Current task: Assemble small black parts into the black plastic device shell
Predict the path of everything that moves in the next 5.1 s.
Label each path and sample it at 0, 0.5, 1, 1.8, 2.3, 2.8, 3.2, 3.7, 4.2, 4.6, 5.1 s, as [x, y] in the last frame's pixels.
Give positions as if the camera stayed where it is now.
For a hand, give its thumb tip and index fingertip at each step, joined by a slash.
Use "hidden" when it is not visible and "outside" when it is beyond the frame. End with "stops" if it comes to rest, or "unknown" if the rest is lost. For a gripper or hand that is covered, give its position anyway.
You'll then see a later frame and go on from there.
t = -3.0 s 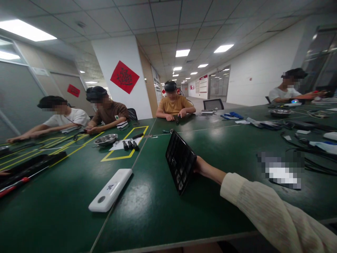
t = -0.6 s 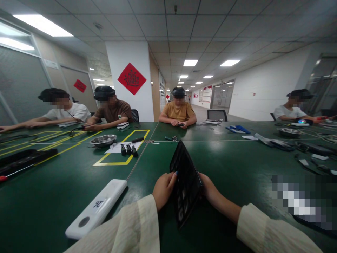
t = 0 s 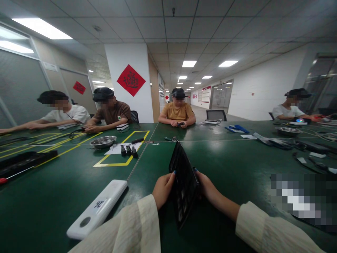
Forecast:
left hand: [177, 173]/[178, 184] [174, 176]/[175, 176] [175, 176]/[177, 175] [174, 176]/[176, 178] [174, 176]/[175, 177] [174, 177]/[176, 177] [175, 176]/[177, 175] [175, 177]/[177, 177] [175, 178]/[176, 177] [175, 177]/[177, 176] [176, 175]/[176, 180]

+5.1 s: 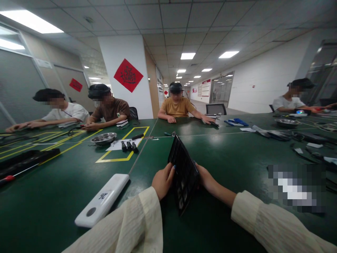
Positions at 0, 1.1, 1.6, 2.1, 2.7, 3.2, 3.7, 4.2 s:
black plastic device shell: [184, 174] [181, 174] [178, 174] [177, 175] [178, 175] [179, 175] stops
left hand: [174, 168]/[175, 173] [173, 169]/[176, 171] [173, 167]/[174, 173] [173, 165]/[174, 176] [169, 165]/[170, 179] [171, 166]/[172, 168] [172, 166]/[173, 174] [172, 166]/[172, 178]

